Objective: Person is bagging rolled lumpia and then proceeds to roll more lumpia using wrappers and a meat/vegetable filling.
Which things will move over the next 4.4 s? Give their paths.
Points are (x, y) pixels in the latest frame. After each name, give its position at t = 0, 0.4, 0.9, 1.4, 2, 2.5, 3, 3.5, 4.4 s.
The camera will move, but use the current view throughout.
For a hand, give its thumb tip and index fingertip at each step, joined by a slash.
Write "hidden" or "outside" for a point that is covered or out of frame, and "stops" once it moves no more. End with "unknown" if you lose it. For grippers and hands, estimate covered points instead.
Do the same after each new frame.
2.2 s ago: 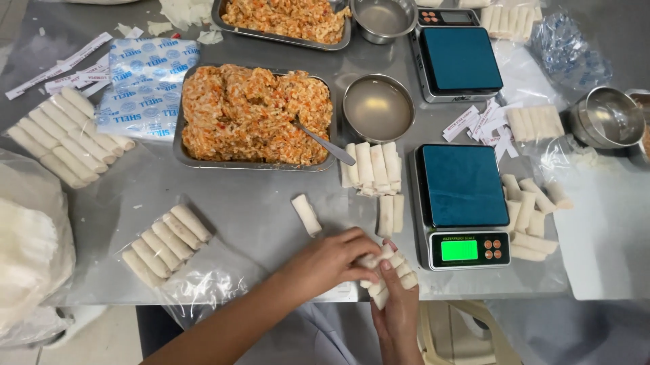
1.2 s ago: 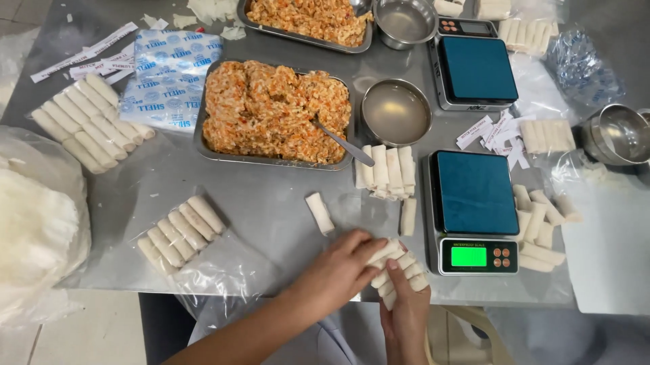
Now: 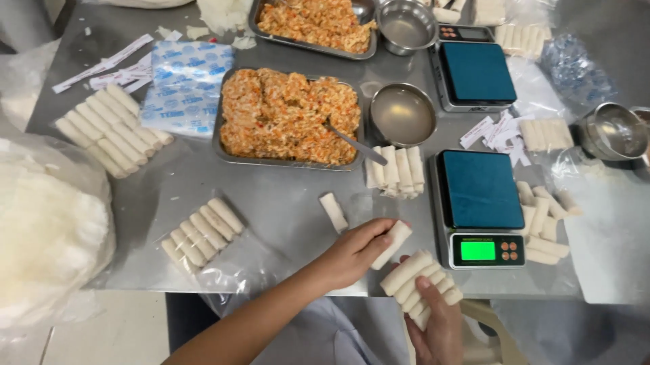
handful of lumpia rolls: (421, 288) (374, 288) (256, 256) (350, 229) (299, 279) (297, 280) (257, 254) (243, 250) (123, 146)
clear bag with lumpia: (213, 248) (213, 248) (213, 248) (213, 248) (225, 254) (252, 263) (237, 239) (223, 236) (93, 131)
single lumpia roll: (391, 244) (335, 264) hidden hidden hidden hidden hidden hidden hidden
single lumpia roll: (406, 272) (345, 276) hidden hidden hidden hidden hidden hidden hidden
left hand: (392, 236)/(405, 232) (324, 276)/(340, 233) (241, 299)/(198, 225) (283, 303)/(270, 257) (273, 334)/(278, 299) (224, 262)/(209, 235) (216, 227)/(201, 201) (248, 263)/(253, 251) (174, 331)/(181, 326)
right hand: (421, 278)/(409, 259) (354, 286)/(358, 257) (264, 333)/(295, 285) (321, 283)/(370, 236) (281, 319)/(307, 271) (297, 298)/(308, 264) (292, 292)/(296, 260) (274, 284)/(280, 290) (222, 301)/(226, 264)

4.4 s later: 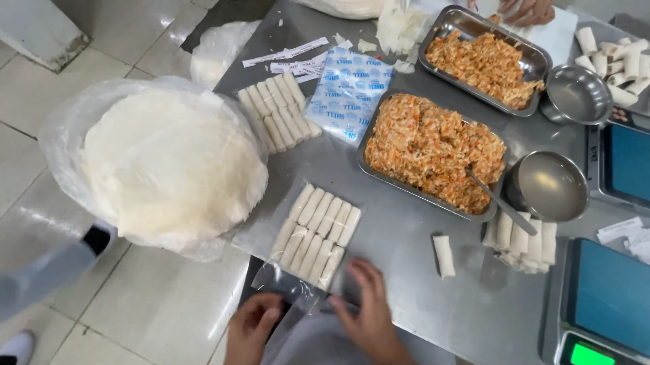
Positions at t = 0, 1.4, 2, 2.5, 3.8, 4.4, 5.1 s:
blue-printed pack of plastic bags: (349, 94) (349, 94) (349, 94) (349, 94) (358, 86) (325, 172) (355, 254)
bunch of paper label strips: (296, 61) (296, 61) (296, 61) (296, 61) (296, 61) (296, 61) (324, 54)
steel tray heaped with filling: (434, 154) (434, 154) (434, 154) (437, 149) (462, 146) stops
steel bowl of water: (548, 187) (548, 187) (548, 187) (545, 183) (566, 189) stops
left hand: (276, 302)/(279, 299) (336, 115)/(335, 119) (355, 135)/(351, 135) (361, 155)/(356, 138) (334, 94)/(339, 97) (317, 152)/(317, 153) (319, 72)/(313, 47)
right hand: (331, 296)/(344, 263) (368, 288)/(358, 286) (412, 277)/(406, 266) (577, 201)/(583, 194) outside (422, 280)/(372, 255) (383, 247)/(403, 218)

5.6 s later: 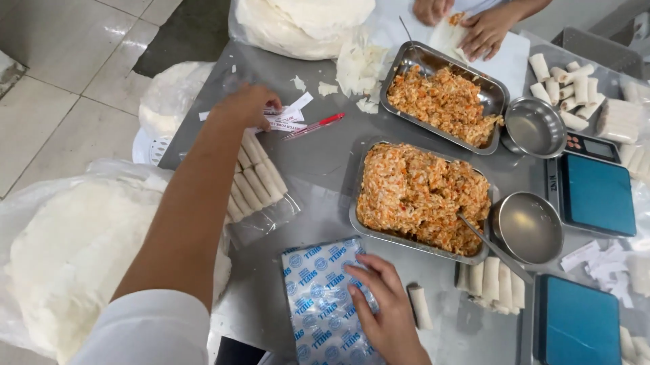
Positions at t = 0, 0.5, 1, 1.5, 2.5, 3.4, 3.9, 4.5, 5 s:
clear bag with lumpia: (251, 177) (251, 177) (251, 177) (251, 177) (251, 177) (251, 177) (251, 177) (227, 184) (232, 152)
clear bag with lumpia: hidden hidden hidden hidden hidden hidden hidden (213, 201) (224, 166)
blue-printed pack of plastic bags: (330, 304) (349, 294) stops
bunch of paper label strips: (282, 116) (265, 120) (258, 117) (252, 120) (221, 108) (218, 102) (197, 82) (79, 113) (28, 266)
red pen: (315, 126) (315, 126) (315, 126) (315, 126) (315, 126) (315, 126) (313, 134) (291, 163) (264, 199)
left hand: (266, 132)/(277, 113) (208, 123)/(220, 108) (222, 117)/(230, 110) (223, 117)/(236, 110) (214, 113)/(204, 99) (205, 115)/(189, 100) (191, 97)/(180, 81) (94, 139)/(60, 165) (43, 290)/(39, 277)
right hand: (354, 285)/(346, 265) (332, 143)/(322, 122) (292, 131)/(290, 99) (269, 141)/(252, 104) (238, 118)/(224, 81) (251, 107)/(241, 98) (334, 136)/(325, 123) (232, 191)/(216, 168) (223, 201)/(211, 148)

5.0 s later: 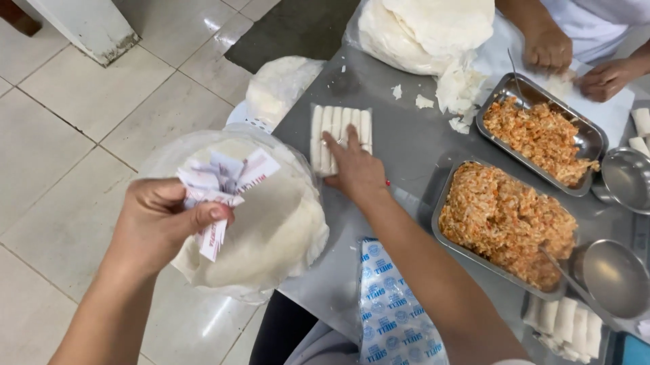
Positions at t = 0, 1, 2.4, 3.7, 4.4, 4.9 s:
clear bag with lumpia: (340, 140) (350, 95) stops
clear bag with lumpia: (340, 150) hidden (348, 109) stops
blue-printed pack of plastic bags: (398, 307) (398, 307) (370, 256) (351, 177) stops
bunch of paper label strips: (220, 191) (353, 140) (263, 301) (337, 162) (323, 157) (317, 153)
red pen: (387, 184) (415, 177) (429, 308) hidden (348, 135) (313, 158)
left hand: (226, 213)/(224, 202) (337, 145)/(339, 135) (258, 318)/(259, 313) (319, 173)/(334, 149) (343, 132)/(356, 115) (366, 235)/(367, 234)
right hand: (324, 182)/(326, 133) (413, 195)/(402, 184) (403, 290)/(413, 274) (392, 260)/(371, 246) (339, 185)/(336, 191) (404, 330)/(387, 320)

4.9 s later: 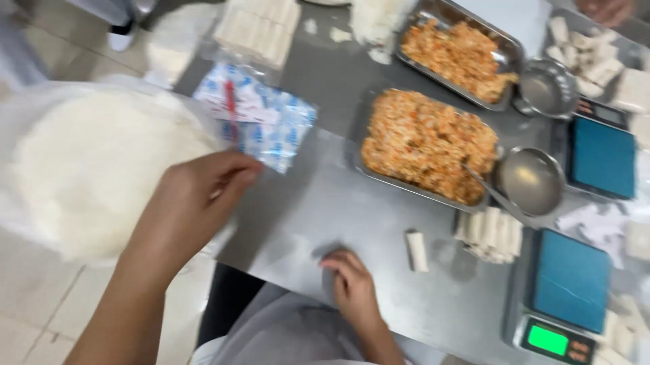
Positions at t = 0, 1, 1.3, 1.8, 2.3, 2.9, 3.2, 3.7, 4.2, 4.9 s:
empty clear plastic bag: hidden hidden (383, 241) (345, 261) (336, 263) (427, 336) (356, 267) (362, 255) stops
stack of lumpia rolls: (490, 234) (490, 234) (490, 234) (490, 234) (490, 234) (490, 234) (490, 234) (497, 239) (477, 293) (471, 291)
left hand: (255, 171)/(263, 172) (293, 144)/(293, 149) (357, 223)/(355, 234) (301, 255)/(295, 231) (357, 277)/(362, 276) (388, 359)/(395, 336) (299, 227)/(293, 203) (484, 266)/(481, 224) (450, 328)/(465, 296) (477, 221)/(476, 221)
right hand: (338, 270)/(320, 264) (354, 294)/(336, 296) (397, 300)/(393, 260) (372, 296)/(369, 291) (402, 310)/(399, 294) (427, 313)/(401, 267) (409, 332)/(371, 303) (477, 258)/(516, 225) (474, 336)/(505, 281) (506, 305)/(520, 283)

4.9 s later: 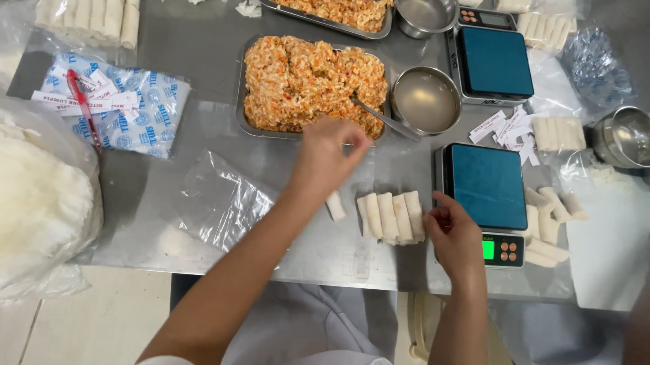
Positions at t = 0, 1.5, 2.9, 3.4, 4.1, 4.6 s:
single lumpia roll: (334, 205) (334, 205) hidden (352, 191) (330, 166) (330, 166)
handful of lumpia rolls: hidden (398, 281) (387, 276) (404, 286) (380, 239) (394, 293)
single lumpia roll: hidden hidden (371, 218) (371, 218) (330, 241) (381, 282)
left hand: (365, 142)/(364, 142) (376, 295)/(387, 265) (368, 269)/(380, 252) (359, 216)/(370, 215) (325, 241)/(333, 226) (377, 240)/(406, 235)
right hand: (423, 220)/(434, 196) (377, 279)/(369, 244) (377, 269)/(381, 248) (407, 275)/(405, 256) (363, 230)/(361, 212) (383, 285)/(384, 263)

